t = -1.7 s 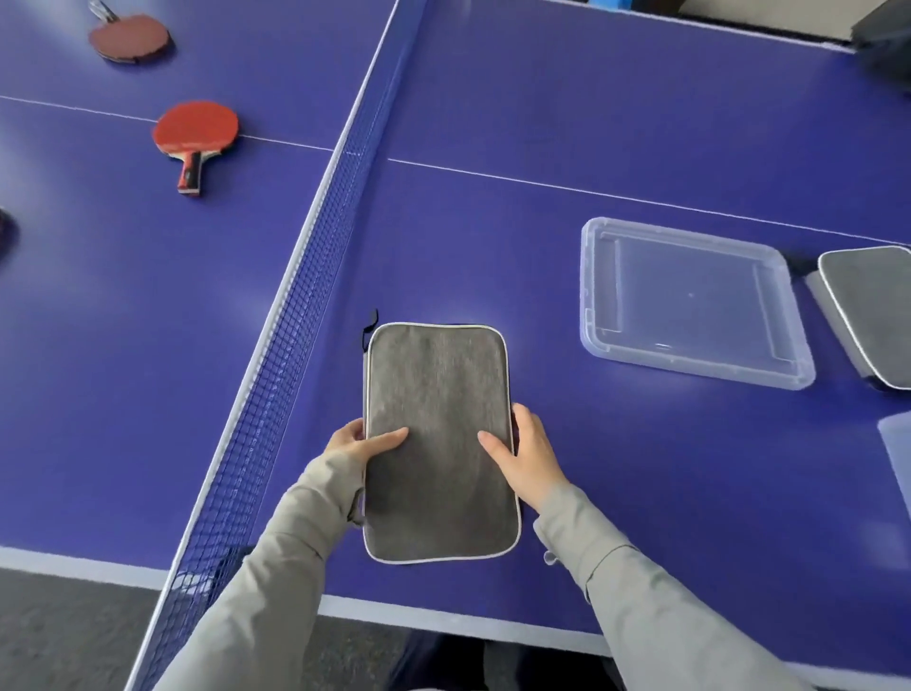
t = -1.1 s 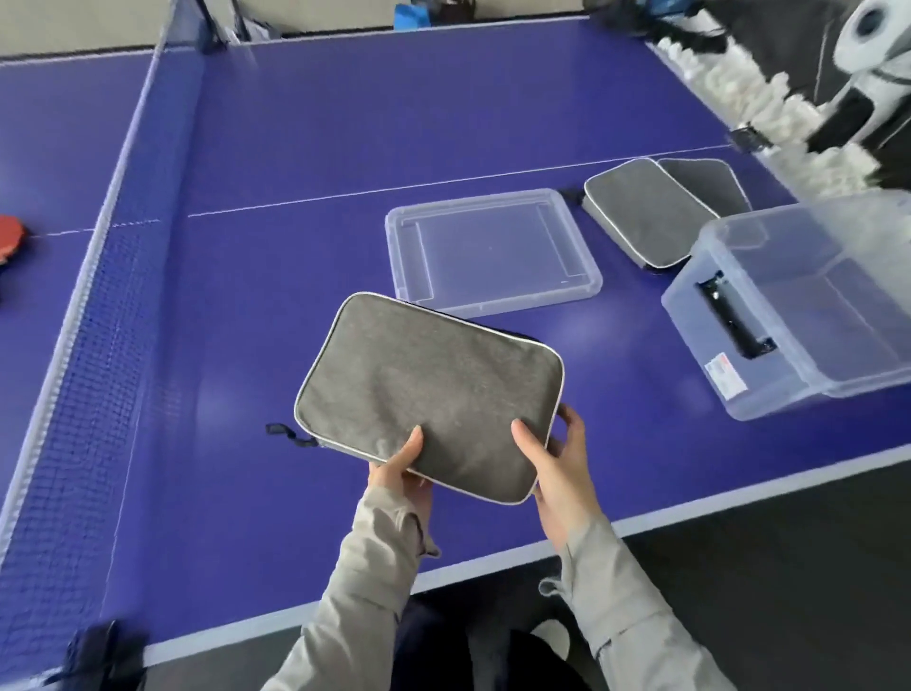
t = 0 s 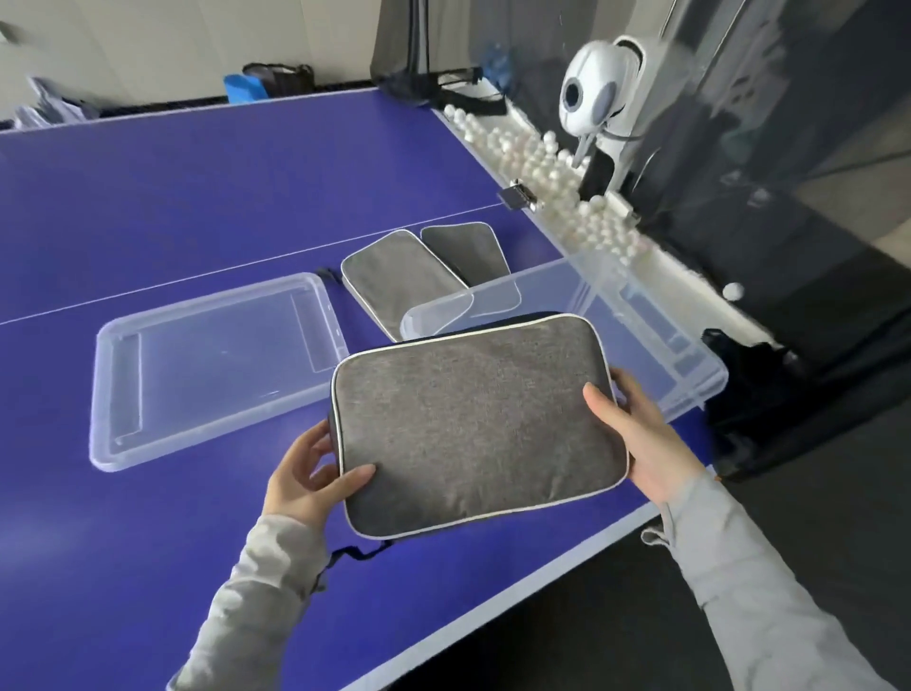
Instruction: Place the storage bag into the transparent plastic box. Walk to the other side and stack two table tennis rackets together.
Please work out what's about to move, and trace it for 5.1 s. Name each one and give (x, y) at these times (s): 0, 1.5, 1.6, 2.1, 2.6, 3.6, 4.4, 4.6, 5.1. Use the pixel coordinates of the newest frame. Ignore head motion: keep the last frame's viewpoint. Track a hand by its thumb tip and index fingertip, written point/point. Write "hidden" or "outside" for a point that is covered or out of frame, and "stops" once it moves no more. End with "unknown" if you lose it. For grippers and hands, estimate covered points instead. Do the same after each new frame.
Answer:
gray zippered racket bag: (478, 425) (539, 393) (539, 392) (557, 380) (557, 392) hidden hidden hidden hidden
left hand: (366, 474)/(342, 424) (513, 421)/(457, 415) (514, 420)/(456, 414) (520, 394)/(465, 385) (472, 357)/(409, 331) outside outside outside unknown
right hand: (584, 387)/(582, 363) (578, 391)/(587, 365) (578, 391)/(587, 365) (585, 335)/(583, 318) (525, 318)/(514, 283) outside outside outside outside

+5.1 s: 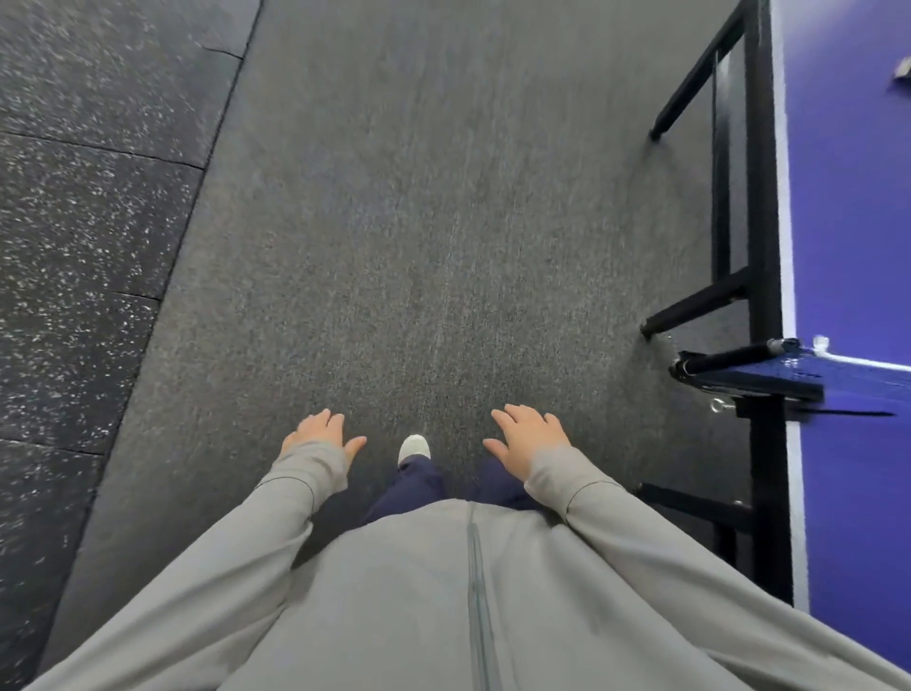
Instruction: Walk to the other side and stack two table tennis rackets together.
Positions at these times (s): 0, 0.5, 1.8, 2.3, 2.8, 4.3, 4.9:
dark red racket with gray-black handle: (901, 68) (901, 68) (901, 68) (901, 68) outside outside (894, 148)
left hand: (360, 436)/(336, 414) (465, 279)/(446, 262) (785, 77)/(788, 74) (891, 80)/(895, 59) outside (846, 146)/(856, 151) (824, 138)/(854, 153)
right hand: (486, 436)/(494, 407) (565, 300)/(574, 294) (803, 145)/(826, 163) outside outside (909, 157)/(895, 176) (895, 129)/(886, 140)

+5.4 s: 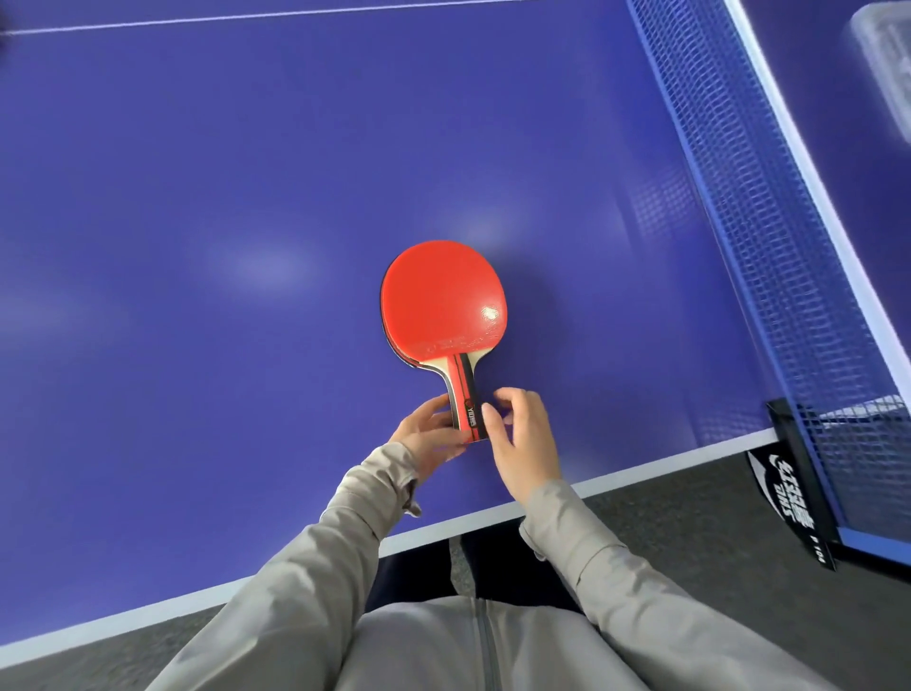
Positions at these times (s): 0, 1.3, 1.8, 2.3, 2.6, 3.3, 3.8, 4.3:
red racket with red-black handle: (447, 319) (719, 559) outside outside outside outside outside (815, 253)
dark red racket with gray-black handle: (424, 350) hidden hidden hidden hidden outside outside (820, 279)
left hand: (473, 437)/(465, 399) (681, 689)/(667, 673) outside outside outside outside outside (885, 305)/(856, 319)
right hand: (485, 407)/(492, 396) outside outside outside outside outside outside outside

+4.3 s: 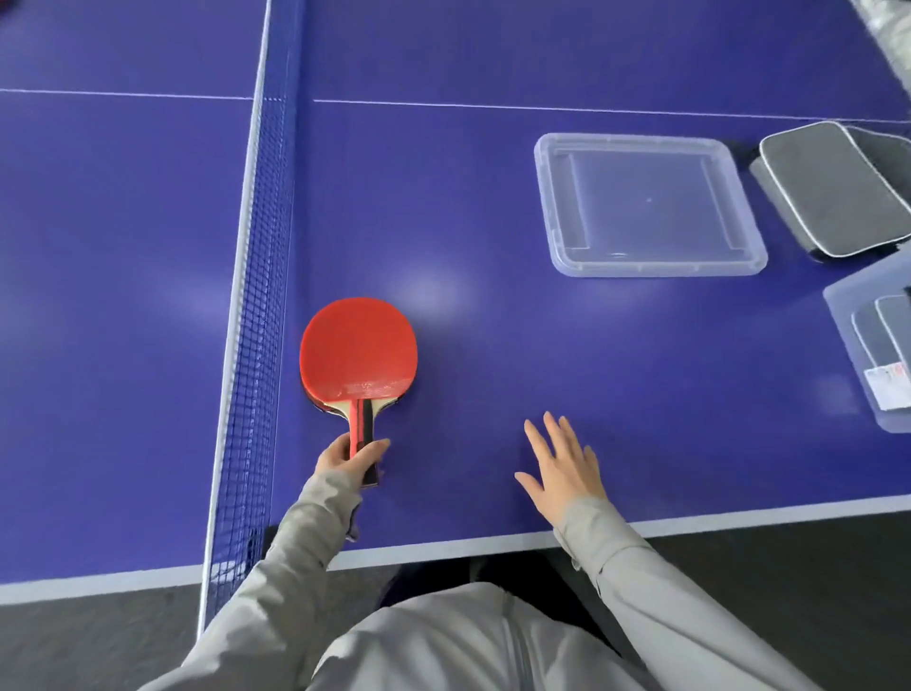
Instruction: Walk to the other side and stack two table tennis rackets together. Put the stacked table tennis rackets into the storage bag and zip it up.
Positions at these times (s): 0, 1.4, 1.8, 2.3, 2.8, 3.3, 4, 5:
dark red racket with gray-black handle: (350, 396) hidden hidden (399, 399) stops
left hand: (390, 437)/(378, 447) (375, 450)/(344, 449) (406, 452)/(349, 398) (682, 485)/(656, 406) outside outside outside/(903, 225) outside
right hand: (518, 467)/(531, 418) (518, 471)/(526, 416) (542, 461)/(555, 409) (762, 518)/(801, 471) outside outside outside (878, 159)/(877, 154)

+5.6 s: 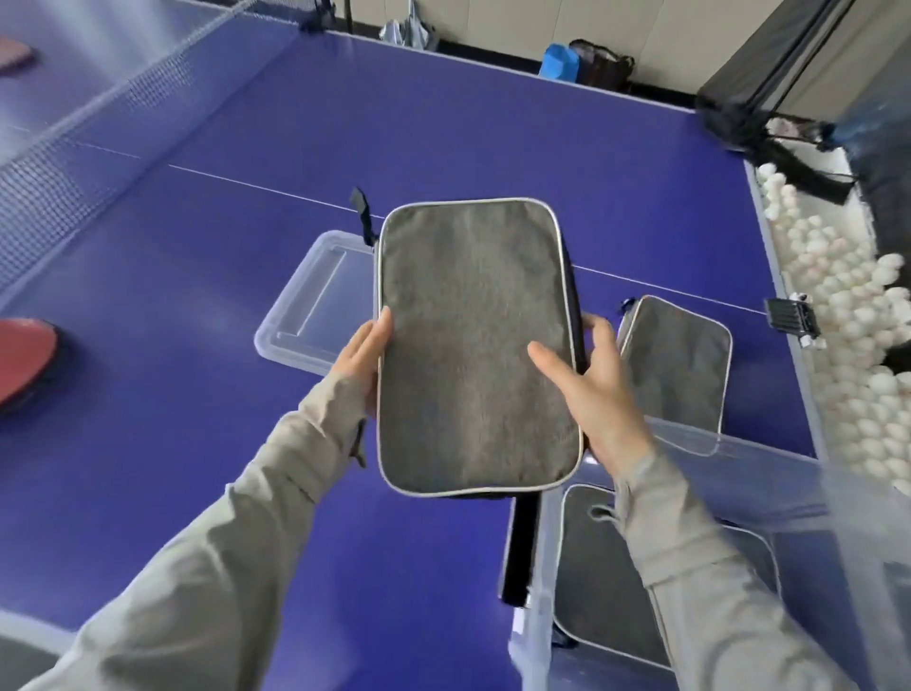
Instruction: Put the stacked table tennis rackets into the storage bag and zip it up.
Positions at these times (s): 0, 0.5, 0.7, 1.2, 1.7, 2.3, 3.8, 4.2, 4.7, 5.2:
gray zippered racket bag: (477, 346) (112, 449) (52, 494) (36, 516) (40, 464) (65, 404) (38, 414) (90, 443) (164, 458) (164, 457)
left hand: (390, 306)/(415, 326) (117, 438)/(84, 398) (75, 477)/(67, 417) (65, 495)/(79, 431) outside/(2, 379) (7, 391)/outside (49, 446)/(49, 375) outside/(5, 393) (35, 460)/(46, 404) (67, 502)/(76, 450)
right hand: (529, 343)/(560, 317) (168, 351)/(194, 316) (98, 360)/(112, 378) (127, 378)/(117, 378) (223, 420)/(206, 421) (157, 518)/(150, 525) (15, 468)/(36, 414) (186, 517)/(218, 453) (269, 535)/(312, 495) (247, 539)/(288, 499)

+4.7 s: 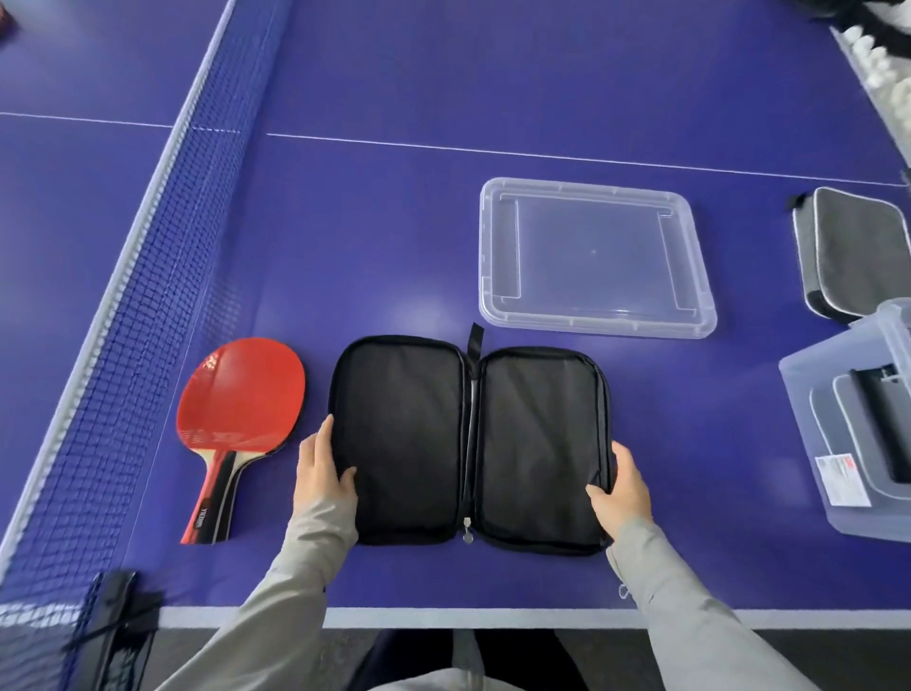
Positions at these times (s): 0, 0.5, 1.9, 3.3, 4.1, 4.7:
red racket with red-black handle: (238, 415) (238, 415) (299, 400) (540, 416) stops
dark red racket with gray-black handle: (248, 442) (248, 442) (336, 411) hidden hidden hidden
left hand: (350, 477)/(329, 422) (392, 507)/(375, 458) (312, 495)/(290, 510) (551, 500)/(527, 496) (475, 536)/(478, 513) (361, 521)/(355, 480)
right hand: (594, 488)/(610, 444) (579, 495)/(594, 453) (584, 500)/(601, 448) (591, 514)/(604, 457) (582, 527)/(606, 468) (591, 515)/(610, 465)

